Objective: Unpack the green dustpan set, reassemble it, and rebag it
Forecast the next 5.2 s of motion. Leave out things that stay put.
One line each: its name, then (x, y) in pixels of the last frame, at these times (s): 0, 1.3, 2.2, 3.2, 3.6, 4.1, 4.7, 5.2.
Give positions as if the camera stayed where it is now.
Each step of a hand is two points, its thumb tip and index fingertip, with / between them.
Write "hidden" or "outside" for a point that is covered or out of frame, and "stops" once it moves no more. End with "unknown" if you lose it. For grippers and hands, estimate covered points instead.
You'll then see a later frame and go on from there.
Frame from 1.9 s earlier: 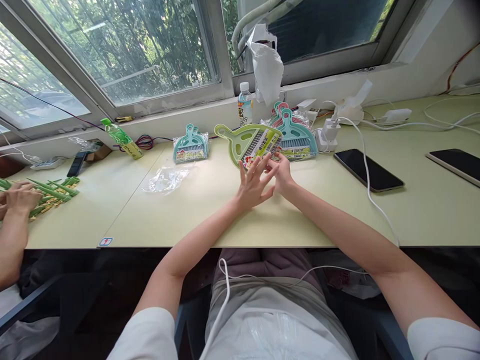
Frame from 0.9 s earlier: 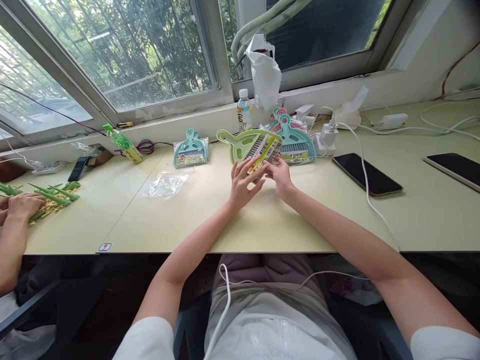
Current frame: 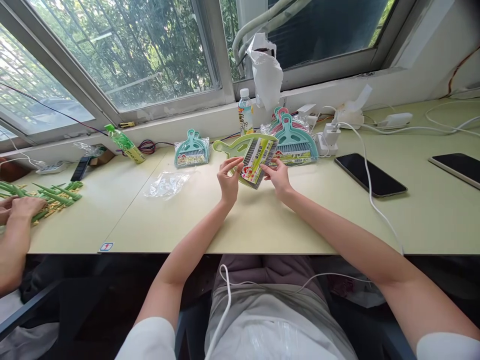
left hand: (244, 162)/(244, 159) (293, 248)/(322, 229) (320, 251)/(340, 243) (324, 253)/(339, 251) (316, 244)/(333, 239) (317, 244)/(331, 251) (328, 261)/(326, 252) (314, 243)/(324, 236)

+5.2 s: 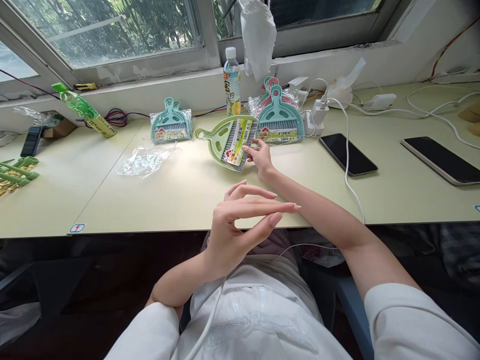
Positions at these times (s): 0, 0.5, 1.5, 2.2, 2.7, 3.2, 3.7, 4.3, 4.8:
left hand: (288, 216)/(298, 210) (280, 209)/(285, 214) (270, 202)/(277, 200) (259, 210)/(270, 217) (256, 211)/(265, 204) (269, 213)/(279, 200) (266, 212)/(272, 209) (265, 226)/(264, 213) (262, 216)/(271, 198)

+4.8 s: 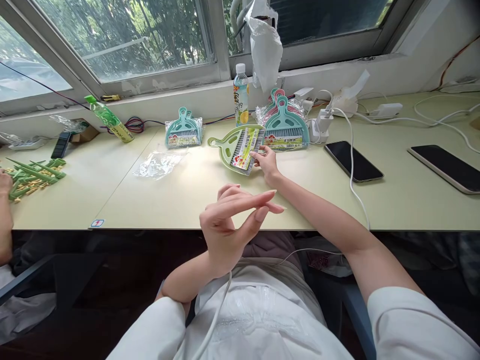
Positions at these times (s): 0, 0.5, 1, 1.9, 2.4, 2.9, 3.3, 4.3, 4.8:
left hand: (268, 209)/(276, 195) (268, 205)/(279, 206) (275, 215)/(276, 217) unknown

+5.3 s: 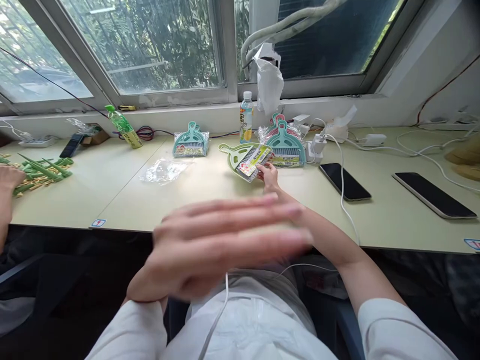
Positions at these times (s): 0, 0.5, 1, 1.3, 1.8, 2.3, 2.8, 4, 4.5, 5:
green dustpan and brush set: (250, 160) (248, 162) (247, 163) (249, 162) (248, 161) (247, 162) (247, 163) (245, 163) (245, 163) (235, 170)
clear plastic bag: (165, 171) (165, 171) (165, 171) (165, 171) (165, 171) (165, 171) (165, 171) (172, 170) (167, 168) (193, 156)
left hand: (271, 296)/(341, 255) (218, 160)/(218, 163) (193, 148)/(208, 146) (185, 145)/(211, 147) (209, 159)/(205, 161) (172, 153)/(173, 157) (171, 154)/(175, 156) (185, 163)/(192, 160) (177, 166)/(181, 163) (193, 163)/(195, 159)
right hand: (256, 165)/(261, 164) (254, 166)/(260, 166) (254, 166)/(261, 165) (256, 166)/(262, 165) (255, 166)/(261, 166) (254, 167)/(261, 166) (254, 167)/(260, 166) (252, 168)/(259, 166) (252, 168)/(259, 166) (244, 175)/(249, 171)

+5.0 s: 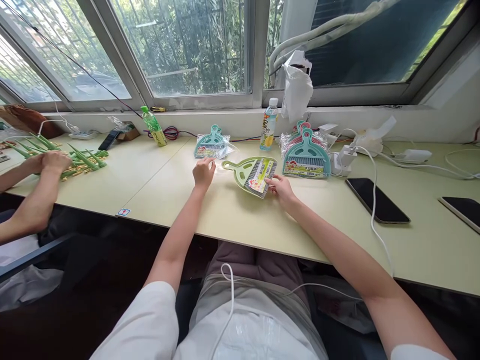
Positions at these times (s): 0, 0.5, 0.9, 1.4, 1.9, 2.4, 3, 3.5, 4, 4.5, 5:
green dustpan and brush set: (254, 174) (255, 169) (262, 172) (258, 173) (254, 172) (264, 162) (269, 161) stops
clear plastic bag: (213, 157) (208, 160) (215, 164) (229, 156) (233, 151) (245, 135) (248, 152) (255, 151) (274, 155) stops
left hand: (213, 163)/(215, 160) (215, 162)/(215, 161) (216, 165)/(217, 165) (228, 167)/(232, 161) (235, 167)/(238, 158) (235, 148)/(223, 146) (257, 168)/(264, 172) (265, 179)/(262, 168) stops
right hand: (263, 180)/(268, 177) (264, 176)/(271, 173) (268, 178)/(275, 174) (262, 178)/(270, 175) (260, 178)/(268, 177) (269, 171)/(279, 172) (273, 173)/(283, 174) (275, 174)/(282, 174) (290, 165)/(290, 169) (293, 165)/(290, 170) (289, 164)/(287, 169)

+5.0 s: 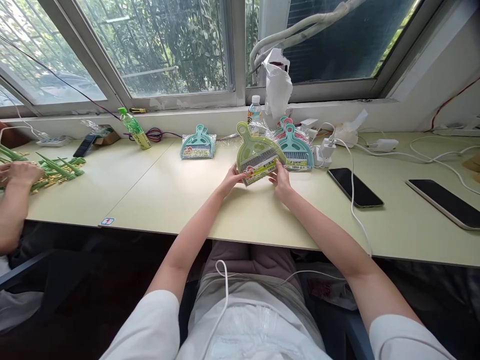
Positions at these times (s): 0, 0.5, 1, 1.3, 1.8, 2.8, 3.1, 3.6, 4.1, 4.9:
green dustpan and brush set: (259, 158) (258, 159) (262, 155) (261, 158) (260, 156) (257, 154) (257, 154) (242, 150) (240, 159) (248, 159)
clear plastic bag: (258, 151) (250, 153) (261, 152) (261, 156) (260, 156) (257, 155) (257, 156) (242, 157) (240, 161) (248, 161)
left hand: (251, 175)/(247, 164) (245, 162)/(249, 165) (252, 168)/(257, 166) (255, 172)/(254, 166) (254, 173)/(254, 165) (252, 171)/(255, 167) (253, 171)/(253, 167) (234, 165)/(232, 162) (229, 169)/(231, 167) (237, 175)/(243, 174)
right hand: (275, 160)/(273, 164) (265, 163)/(272, 165) (270, 162)/(277, 165) (269, 163)/(275, 165) (270, 163)/(274, 165) (266, 166)/(271, 164) (267, 165)/(271, 165) (262, 165)/(260, 169) (263, 168)/(256, 158) (266, 162)/(261, 162)

